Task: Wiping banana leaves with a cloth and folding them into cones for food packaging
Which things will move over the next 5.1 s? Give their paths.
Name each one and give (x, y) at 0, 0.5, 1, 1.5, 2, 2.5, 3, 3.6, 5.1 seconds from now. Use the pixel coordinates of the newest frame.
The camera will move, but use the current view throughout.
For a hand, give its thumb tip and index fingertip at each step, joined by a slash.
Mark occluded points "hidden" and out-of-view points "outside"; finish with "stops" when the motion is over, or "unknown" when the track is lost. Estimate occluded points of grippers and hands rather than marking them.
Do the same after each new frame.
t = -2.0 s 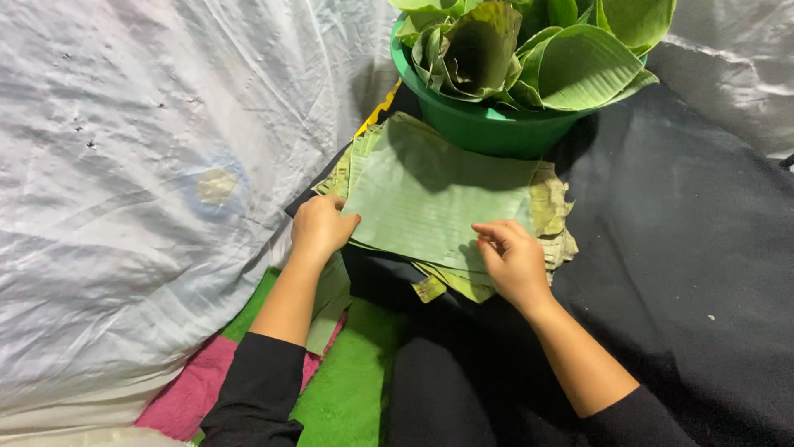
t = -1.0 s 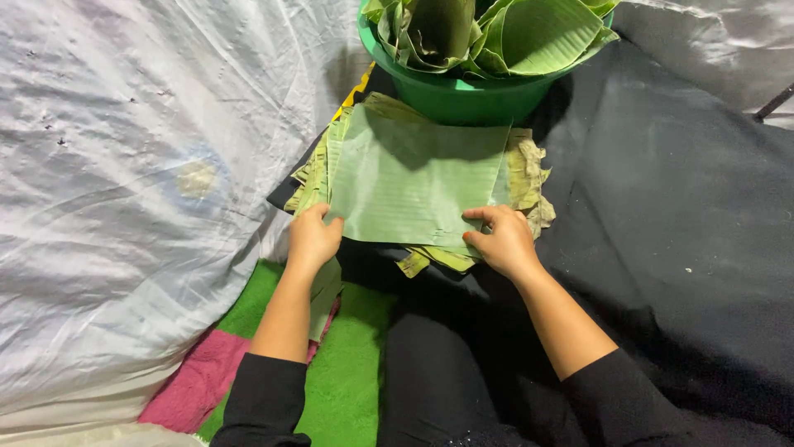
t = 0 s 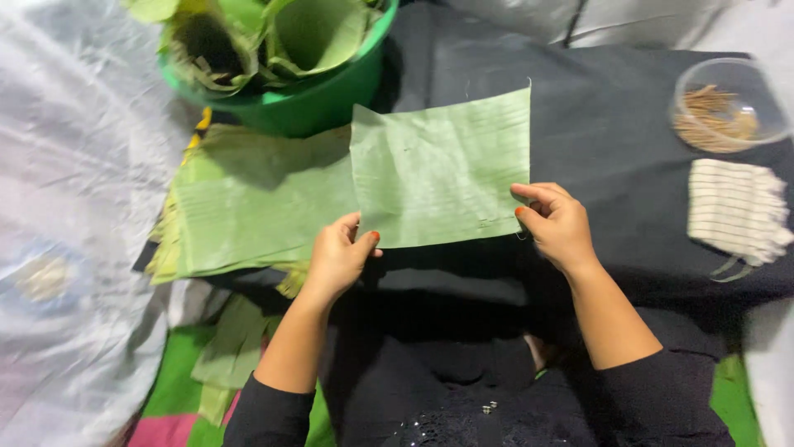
rectangular banana leaf sheet: (443, 171) (580, 158) (587, 158) (585, 161) stops
white checked cloth: (737, 211) (737, 211) (737, 211) (737, 211) (760, 206) (553, 191) (623, 183) (619, 179) (557, 157)
left hand: (375, 238)/(377, 216) (491, 220)/(495, 194) (508, 187)/(494, 158) (498, 193)/(501, 175) (507, 203)/(501, 174) (505, 206)/(500, 172) (507, 207)/(499, 169) (505, 211)/(494, 171) (502, 217)/(494, 170)
right hand: (517, 215)/(514, 188) (645, 213)/(645, 187) (658, 208)/(654, 184) (687, 201)/(715, 180) (743, 197)/(741, 183) (526, 193)/(524, 170) (599, 180)/(605, 157) (594, 174)/(600, 152) (529, 159)/(533, 135)

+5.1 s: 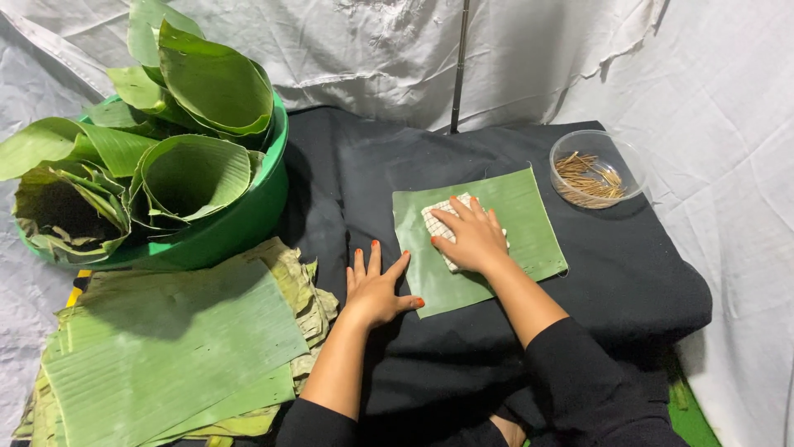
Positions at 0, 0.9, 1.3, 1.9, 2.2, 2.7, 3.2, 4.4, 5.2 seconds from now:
white checked cloth: (459, 230) (443, 222) (508, 202) (455, 236) (512, 236) (457, 266) (521, 257) (519, 257) (502, 214)
right hand: (435, 238)/(433, 213) (417, 230)/(418, 209) (482, 204)/(487, 183) (428, 245)/(430, 220) (486, 240)/(487, 213) (433, 280)/(428, 250) (498, 263)/(497, 235) (490, 260)/(490, 235) (476, 218)/(477, 195)

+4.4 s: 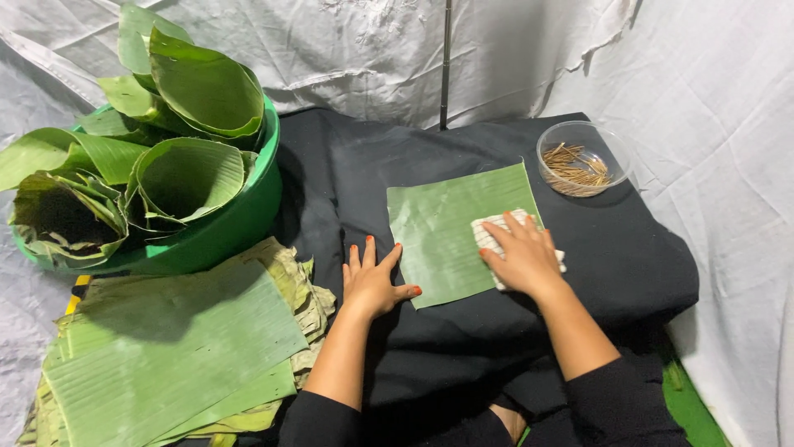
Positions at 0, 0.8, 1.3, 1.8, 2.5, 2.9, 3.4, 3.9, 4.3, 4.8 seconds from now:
white checked cloth: (512, 247) (495, 206) (448, 217) (504, 206) (508, 233) (479, 248) (479, 249) (473, 244) (455, 249) (418, 251)
left hand: (421, 290)/(397, 248) (420, 291)/(396, 249) (419, 291)/(395, 250) (418, 291)/(394, 249) (418, 291)/(394, 248) (418, 293)/(398, 249) (413, 294)/(396, 250) (520, 253)/(503, 224) (504, 254)/(487, 234) (447, 245)/(445, 228)
right hand: (484, 252)/(483, 227) (469, 212)/(469, 189) (424, 227)/(422, 203) (483, 202)/(475, 189) (491, 236)/(483, 220) (466, 245)/(467, 226) (534, 252)/(526, 226) stops

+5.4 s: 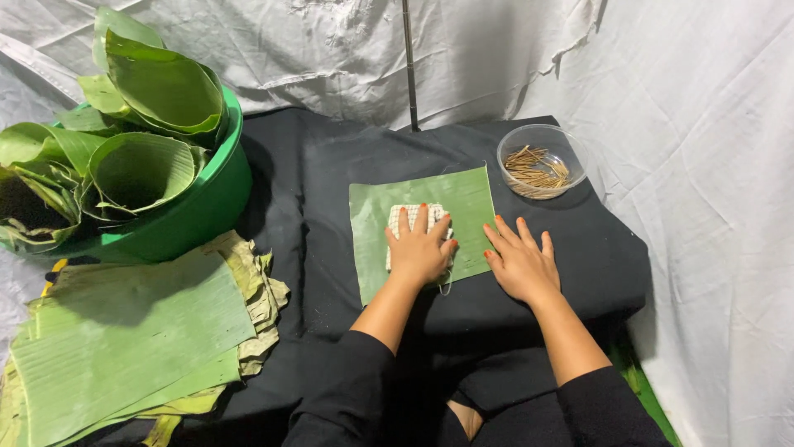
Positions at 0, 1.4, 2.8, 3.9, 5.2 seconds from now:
white checked cloth: (418, 240) (386, 212) (368, 214) (382, 247) (335, 284)
left hand: (453, 241)/(447, 220) (423, 215)/(412, 195) (398, 213)/(389, 194) (422, 245)/(405, 222) (375, 272)/(368, 251)

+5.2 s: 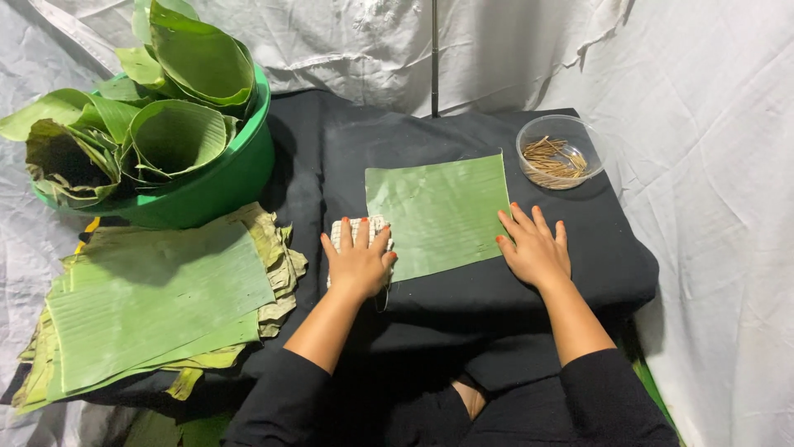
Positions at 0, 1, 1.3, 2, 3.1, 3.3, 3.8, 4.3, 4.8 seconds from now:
rectangular banana leaf sheet: (438, 217) (442, 211) (440, 212) (438, 206) (436, 215) (439, 221) (458, 224) (451, 216) (438, 214)
white checked cloth: (360, 252) (338, 249) stops
left hand: (392, 252)/(386, 232) (372, 262)/(381, 239) (375, 275)/(385, 251) (381, 249)/(386, 244) (369, 258)/(379, 240) (368, 253)/(379, 243) (371, 225)/(377, 226) (376, 226)/(380, 206) (389, 234)/(382, 214)
right hand: (503, 239)/(502, 216) (507, 235)/(511, 213) (507, 235)/(512, 216) (495, 264)/(497, 226) (526, 244)/(517, 239) (535, 242)/(527, 239) (556, 172)/(553, 166) (506, 164)/(502, 149) (494, 173)/(483, 164)

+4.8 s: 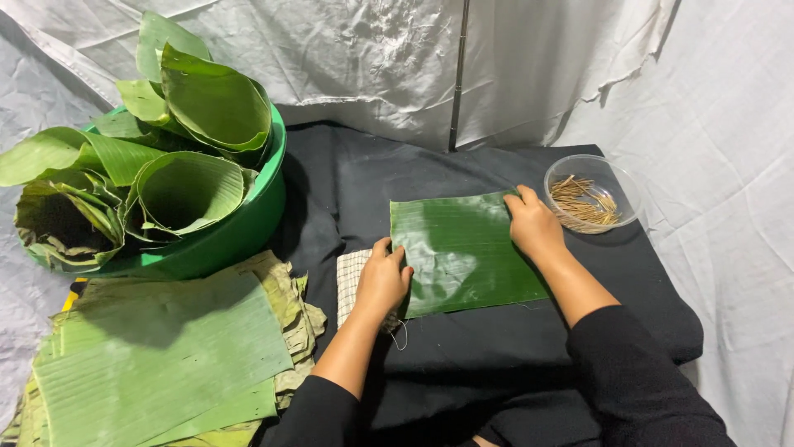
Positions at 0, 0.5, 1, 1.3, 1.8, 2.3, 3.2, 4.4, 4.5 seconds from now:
white checked cloth: (365, 289) (365, 289) (369, 283) (351, 262) (497, 271) (434, 272) (422, 273) (464, 254) (477, 249)
left hand: (410, 271)/(402, 249) (411, 273)/(403, 246) (381, 310)/(384, 261) (344, 284)/(343, 237) (523, 290)/(513, 262) (467, 284)/(447, 264) (454, 283)/(440, 256) (496, 267)/(481, 239) (507, 263)/(494, 234)
right hand: (519, 208)/(506, 198) (534, 274)/(529, 247) stops

